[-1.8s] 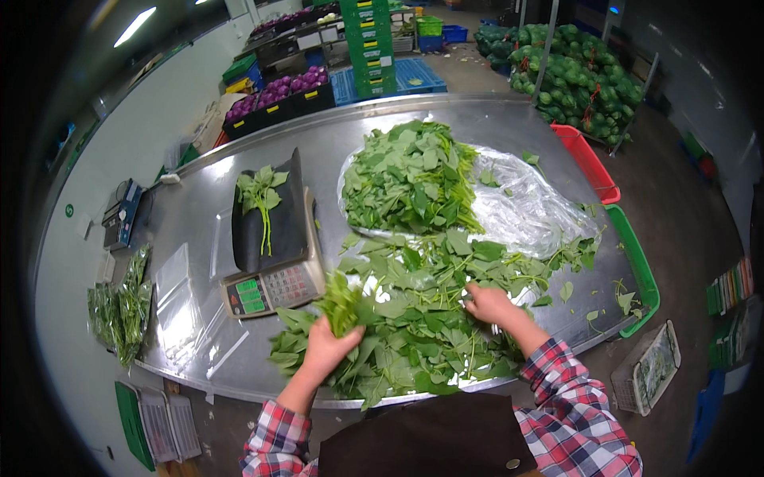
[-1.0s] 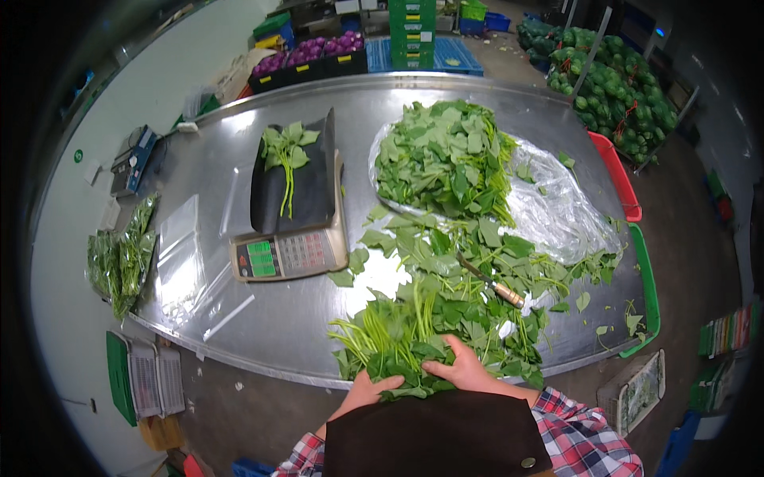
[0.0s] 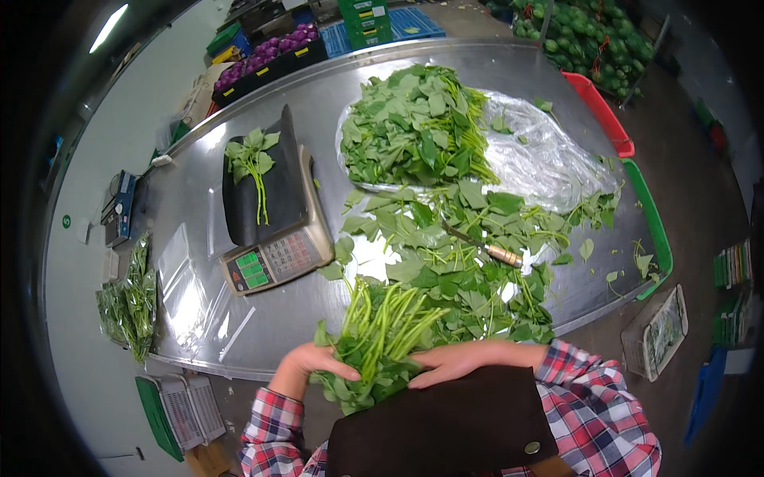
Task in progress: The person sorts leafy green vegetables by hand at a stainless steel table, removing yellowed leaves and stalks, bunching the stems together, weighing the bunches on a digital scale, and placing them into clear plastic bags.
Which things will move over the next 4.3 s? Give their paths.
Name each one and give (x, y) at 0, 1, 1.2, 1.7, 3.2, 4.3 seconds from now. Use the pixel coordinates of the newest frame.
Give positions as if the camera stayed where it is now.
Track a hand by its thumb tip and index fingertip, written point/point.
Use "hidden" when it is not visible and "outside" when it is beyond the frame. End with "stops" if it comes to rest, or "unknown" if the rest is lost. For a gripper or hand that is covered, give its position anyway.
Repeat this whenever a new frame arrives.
bunch of leafy green stems: (376, 346) (406, 353) (398, 348) (387, 353) (364, 360) (373, 360)
left hand: (355, 375)/(366, 355) (377, 395)/(402, 362) (373, 388)/(396, 348) (355, 384)/(384, 338) (341, 409)/(355, 366) (335, 394)/(355, 352)
right hand: (414, 389)/(407, 365) (416, 315)/(411, 315) (446, 254)/(449, 254) (412, 331)/(407, 318) (416, 349)/(411, 317) (413, 362)/(397, 354)

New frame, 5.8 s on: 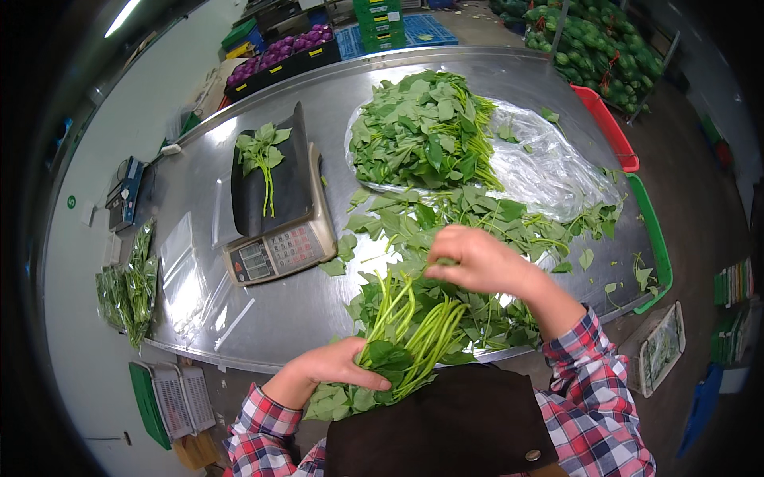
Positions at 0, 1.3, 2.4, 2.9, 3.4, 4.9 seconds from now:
bunch of leafy green stems: (388, 352) (389, 352) (376, 356) (371, 354) (365, 357) (365, 358)
left hand: (386, 390)/(400, 365) (328, 380)/(381, 359) (337, 366)/(365, 343) (334, 385)/(358, 345) (333, 377)/(355, 333) (318, 386)/(345, 344)
right hand: (429, 276)/(437, 268) (418, 281)/(425, 276) (442, 326)/(431, 314) (430, 329)/(428, 314) (400, 347)/(396, 333) (458, 303)/(456, 299)

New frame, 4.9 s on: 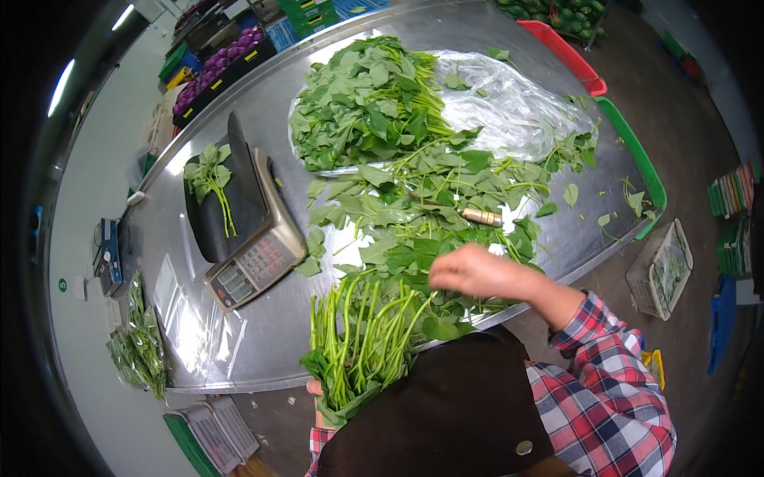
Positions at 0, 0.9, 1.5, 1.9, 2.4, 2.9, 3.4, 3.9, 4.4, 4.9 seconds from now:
left hand: (320, 395)/(335, 346) (318, 403)/(334, 356) (319, 409)/(328, 365) (315, 405)/(322, 367) (301, 377)/(322, 362) (304, 377)/(323, 358) (307, 377)/(324, 353) (321, 376)/(338, 347) (333, 378)/(349, 344) (340, 378)/(356, 339)
right hand: (435, 280)/(432, 274) (418, 309)/(425, 310) (375, 328)/(382, 329) (461, 220)/(459, 209) (396, 330)/(386, 318) (386, 319)/(394, 325) (408, 290)/(408, 288) (416, 323)/(431, 319) (441, 274)/(448, 274) (452, 279)/(440, 264)

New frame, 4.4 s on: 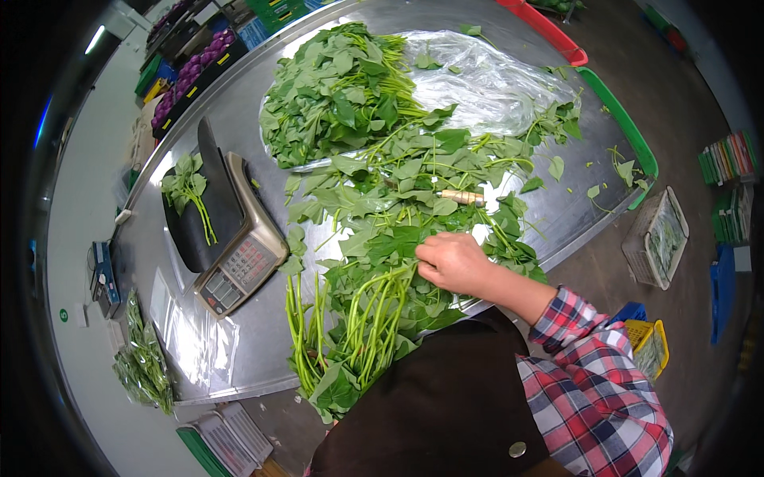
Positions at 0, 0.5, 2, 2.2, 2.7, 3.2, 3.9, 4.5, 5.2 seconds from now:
bunch of leafy green stems: (350, 355) (345, 358) (359, 348) (366, 348) (385, 353) (390, 362) (381, 333) (391, 271) (344, 296)
left hand: (322, 375)/(336, 340) (330, 375)/(343, 334) (334, 385)/(350, 323) (335, 386)/(362, 323) (346, 386)/(380, 355) (363, 386)/(395, 359) (323, 265)/(341, 245) (372, 345)/(390, 339) (365, 303)/(390, 298)
right hand: (425, 260)/(432, 260) (435, 266)/(423, 250) (425, 290)/(431, 301) (439, 297)/(441, 301) (472, 282)/(474, 286) (435, 324)/(402, 274) (467, 349)/(454, 335) (432, 285)/(436, 288) (389, 347)/(382, 322)

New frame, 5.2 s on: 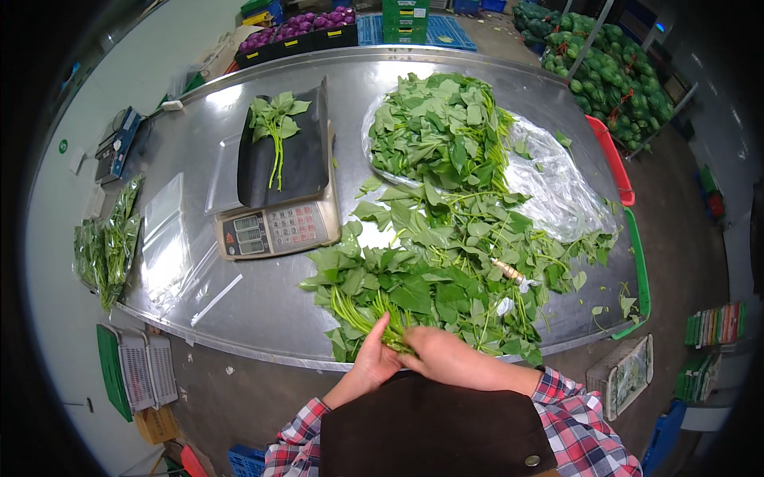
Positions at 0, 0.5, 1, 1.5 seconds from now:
bunch of leafy green stems: (376, 304) (347, 298) (357, 297) (339, 296)
left hand: (391, 319)/(411, 325) (376, 330)/(390, 319) (379, 327)/(400, 320) (369, 330)/(382, 326)
right hand: (402, 365)/(403, 342) (416, 309)/(407, 298) (342, 358)/(343, 330) (386, 292)/(384, 282)

